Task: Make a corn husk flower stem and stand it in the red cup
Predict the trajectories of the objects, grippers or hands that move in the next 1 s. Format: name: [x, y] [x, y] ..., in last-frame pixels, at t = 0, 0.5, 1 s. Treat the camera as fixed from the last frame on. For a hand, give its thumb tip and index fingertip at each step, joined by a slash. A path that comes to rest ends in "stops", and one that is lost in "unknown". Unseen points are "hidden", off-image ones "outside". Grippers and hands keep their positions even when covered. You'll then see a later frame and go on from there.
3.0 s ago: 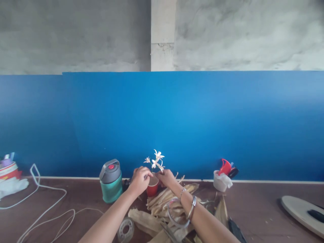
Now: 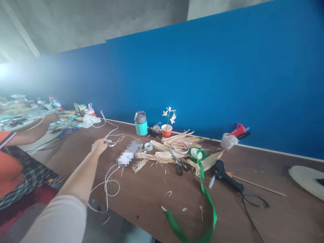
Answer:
white phone cable: [107, 184] [108, 183] [103, 176]
left hand: [110, 142]/[108, 142] [138, 144]/[137, 143] [126, 119]/[130, 124]

